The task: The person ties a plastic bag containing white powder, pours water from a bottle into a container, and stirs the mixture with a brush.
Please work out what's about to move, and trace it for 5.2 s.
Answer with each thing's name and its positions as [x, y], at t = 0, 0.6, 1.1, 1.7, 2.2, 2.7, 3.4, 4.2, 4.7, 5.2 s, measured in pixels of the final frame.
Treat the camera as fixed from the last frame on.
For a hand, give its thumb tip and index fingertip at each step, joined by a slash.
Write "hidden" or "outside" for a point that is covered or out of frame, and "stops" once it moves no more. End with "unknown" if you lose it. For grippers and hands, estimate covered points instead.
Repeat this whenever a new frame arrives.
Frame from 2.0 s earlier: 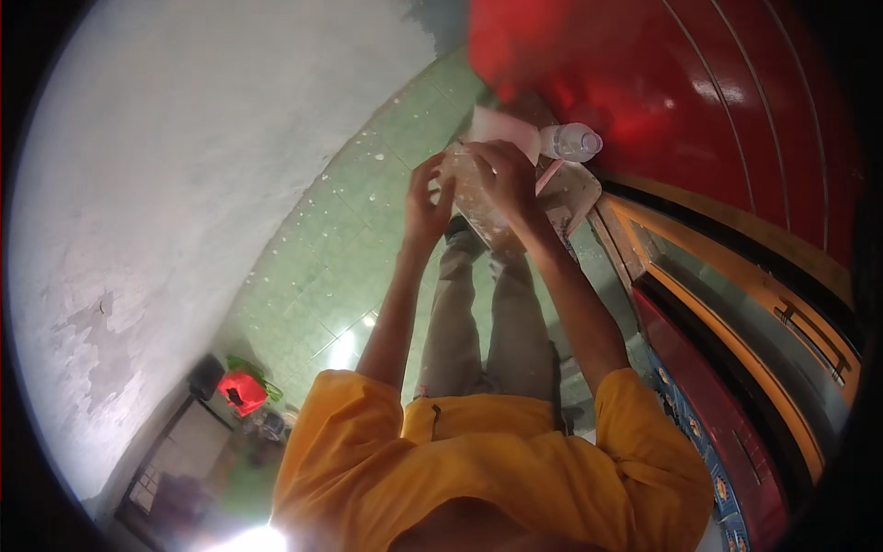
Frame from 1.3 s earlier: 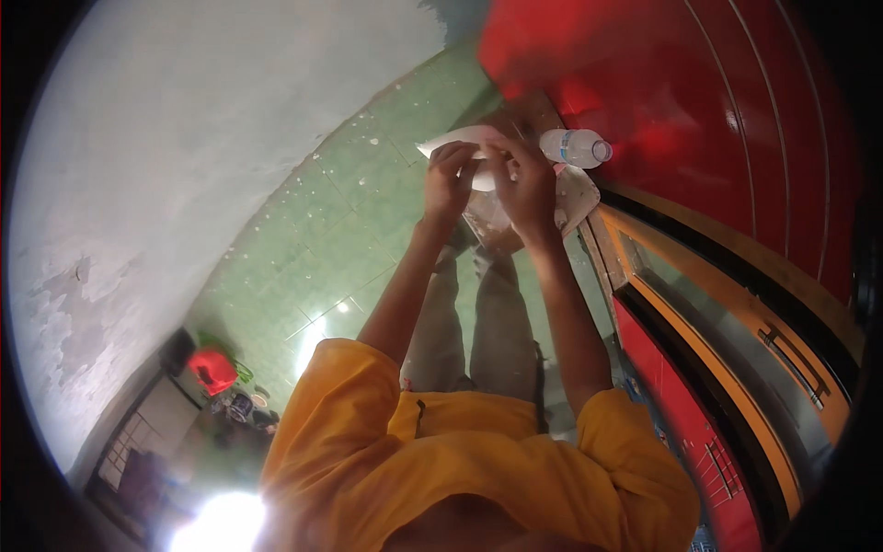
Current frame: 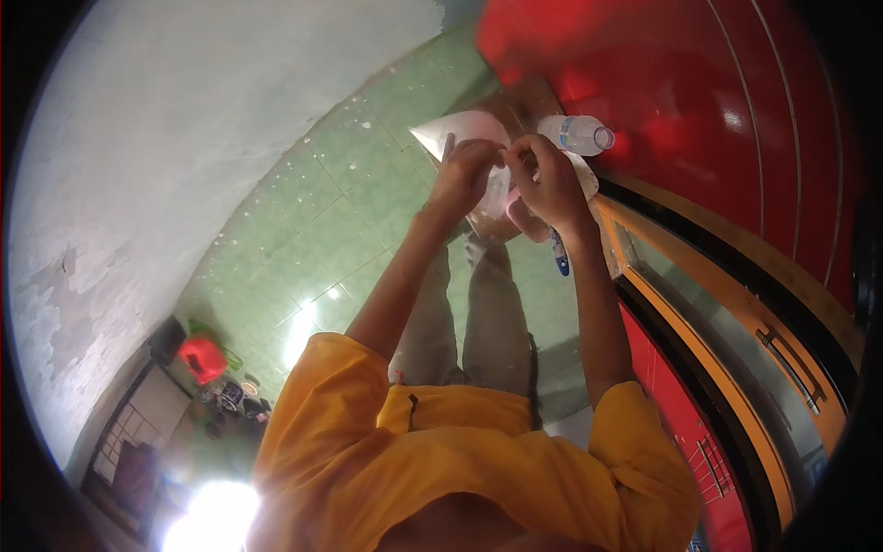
plastic bag with white contents: [465, 134] [463, 133] [461, 134] [453, 129] [463, 130] [464, 131] [447, 152] [466, 315] [484, 291] [499, 280]
left hand: [485, 160]/[499, 153] [489, 156]/[501, 153] [492, 160]/[502, 155] [487, 152]/[495, 150] [490, 138]/[491, 146] [485, 136]/[486, 148] [480, 184]/[489, 186] [518, 230]/[528, 221] [476, 249]/[475, 253] [498, 253]/[503, 267]
right hand: [509, 154]/[516, 150] [513, 152]/[517, 141] [518, 150]/[525, 148] [523, 89]/[530, 88] [529, 106]/[533, 106] [531, 142]/[531, 130] [434, 203]/[496, 140] [488, 295]/[488, 258] [525, 249]/[505, 246] [535, 229]/[516, 224]

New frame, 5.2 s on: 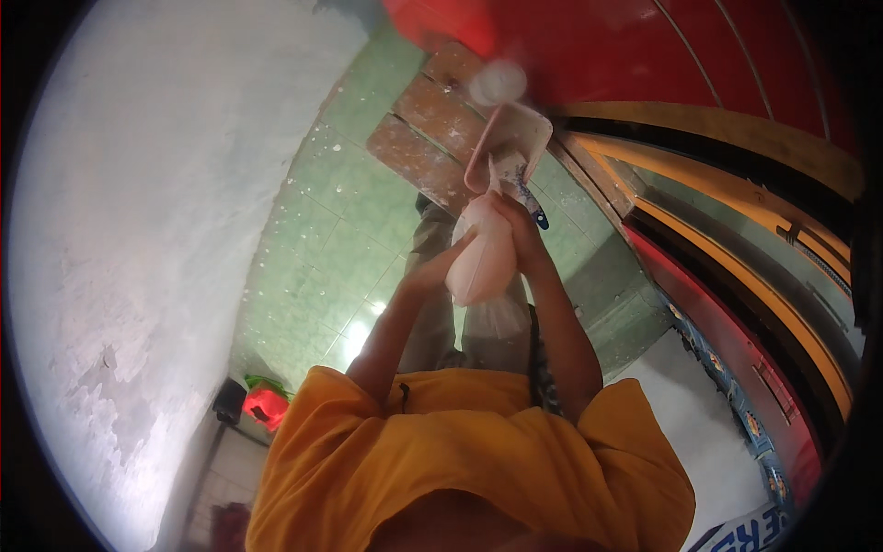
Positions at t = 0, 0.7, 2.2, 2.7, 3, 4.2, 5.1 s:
plastic bag with white contents: [481, 254] [487, 241] [500, 255] [526, 264] [537, 261] [546, 259] [538, 275]
left hand: [470, 227]/[487, 239] [487, 263]/[494, 237] [489, 266]/[498, 251] [535, 258]/[541, 247] [548, 254]/[553, 245] [551, 252]/[564, 249] [548, 266]/[556, 259]
right hand: [496, 192]/[479, 194] [496, 189]/[486, 188] [500, 203]/[489, 205] [502, 206]/[489, 207] [501, 210]/[497, 215] [506, 206]/[512, 218] [524, 257]/[501, 230]

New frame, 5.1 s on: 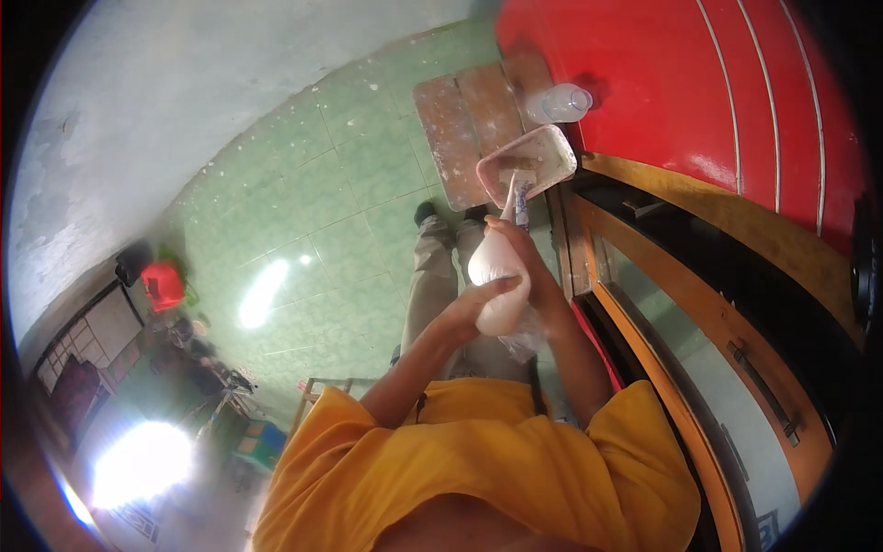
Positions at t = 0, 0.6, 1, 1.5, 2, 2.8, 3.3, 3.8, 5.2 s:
left hand: [512, 275]/[518, 277] [506, 289]/[513, 294] [509, 283]/[517, 289] [511, 279]/[517, 285] [505, 277]/[513, 289] [508, 288]/[513, 295] [515, 292]/[516, 293] [515, 297]/[517, 296] [515, 288]/[515, 279]
right hand: [498, 254]/[490, 219] [493, 215]/[484, 227] [493, 210]/[491, 228] [498, 206]/[495, 224] [502, 206]/[498, 228] [493, 203]/[489, 219] [494, 197]/[487, 214] [492, 189]/[486, 201] [498, 191]/[482, 201]

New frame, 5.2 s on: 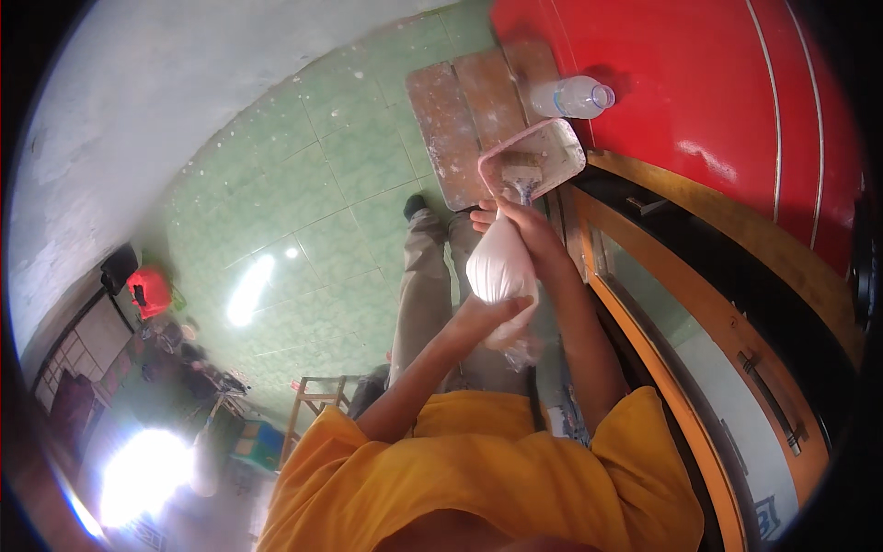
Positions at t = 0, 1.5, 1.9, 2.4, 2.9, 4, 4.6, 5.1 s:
left hand: [523, 299]/[521, 287] [520, 287]/[514, 275] [532, 280]/[525, 271] [536, 282]/[530, 275] [532, 290]/[530, 290] [538, 302]/[528, 290] [540, 307]/[536, 295] [534, 299]/[527, 285]
right hand: [502, 193]/[483, 201] [492, 207]/[486, 218] [501, 198]/[492, 197] [497, 199]/[490, 201] [490, 197]/[487, 199] [490, 186]/[483, 199] [493, 182]/[487, 195] [491, 167]/[485, 184]

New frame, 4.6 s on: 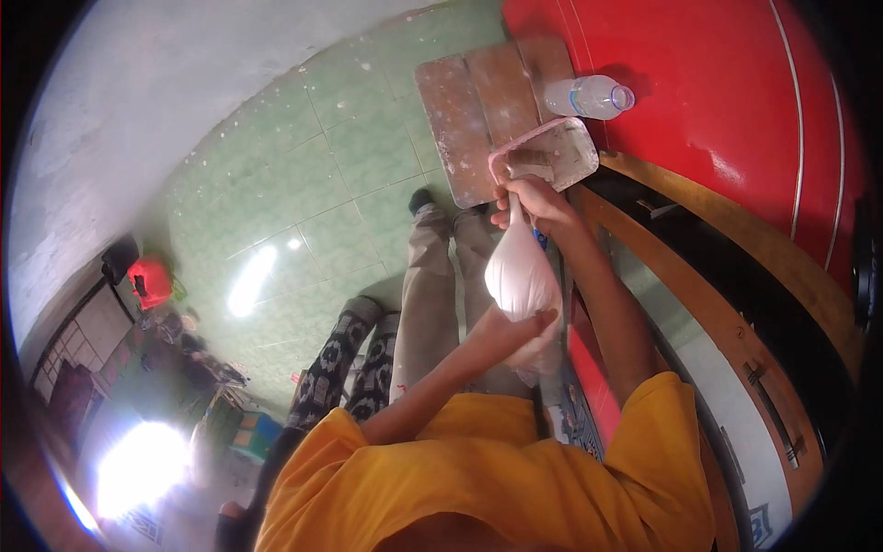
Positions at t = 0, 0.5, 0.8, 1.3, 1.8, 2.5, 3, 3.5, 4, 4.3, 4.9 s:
plastic bag with white contents: [521, 279] [517, 271] [516, 271] [524, 280] [517, 270] [515, 267] [517, 266] [522, 261] [521, 264] [522, 268] [526, 270]
left hand: [550, 310]/[545, 298] [544, 302]/[537, 287] [546, 302]/[541, 287] [551, 314]/[543, 295] [545, 301]/[540, 278] [543, 294]/[540, 276] [542, 292]/[539, 276] [550, 289]/[542, 276] [552, 295]/[544, 283] [552, 295]/[543, 287] [557, 302]/[549, 288]
right hand: [504, 180]/[497, 193] [503, 164]/[496, 182] [508, 170]/[493, 182] [513, 173]/[501, 178] [523, 200]/[501, 211] [502, 207]/[494, 215] [507, 202]/[501, 218] [507, 194]/[504, 203] [500, 187]/[500, 198] [498, 185]/[499, 197] [496, 172]/[497, 191]

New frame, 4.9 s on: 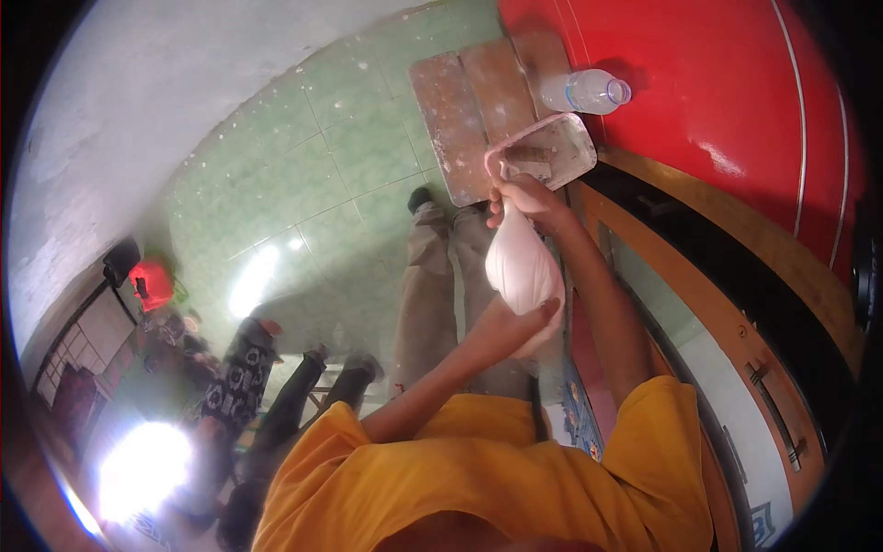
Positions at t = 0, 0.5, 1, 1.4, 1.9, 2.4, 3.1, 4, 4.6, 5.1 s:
right hand: [492, 171]/[493, 190] [495, 166]/[495, 187] [499, 161]/[486, 185] [514, 190]/[491, 213] [498, 214]/[492, 228] [499, 204]/[497, 222] [498, 199]/[496, 206] [499, 178]/[497, 199] [494, 169]/[498, 191] [497, 167]/[496, 187]

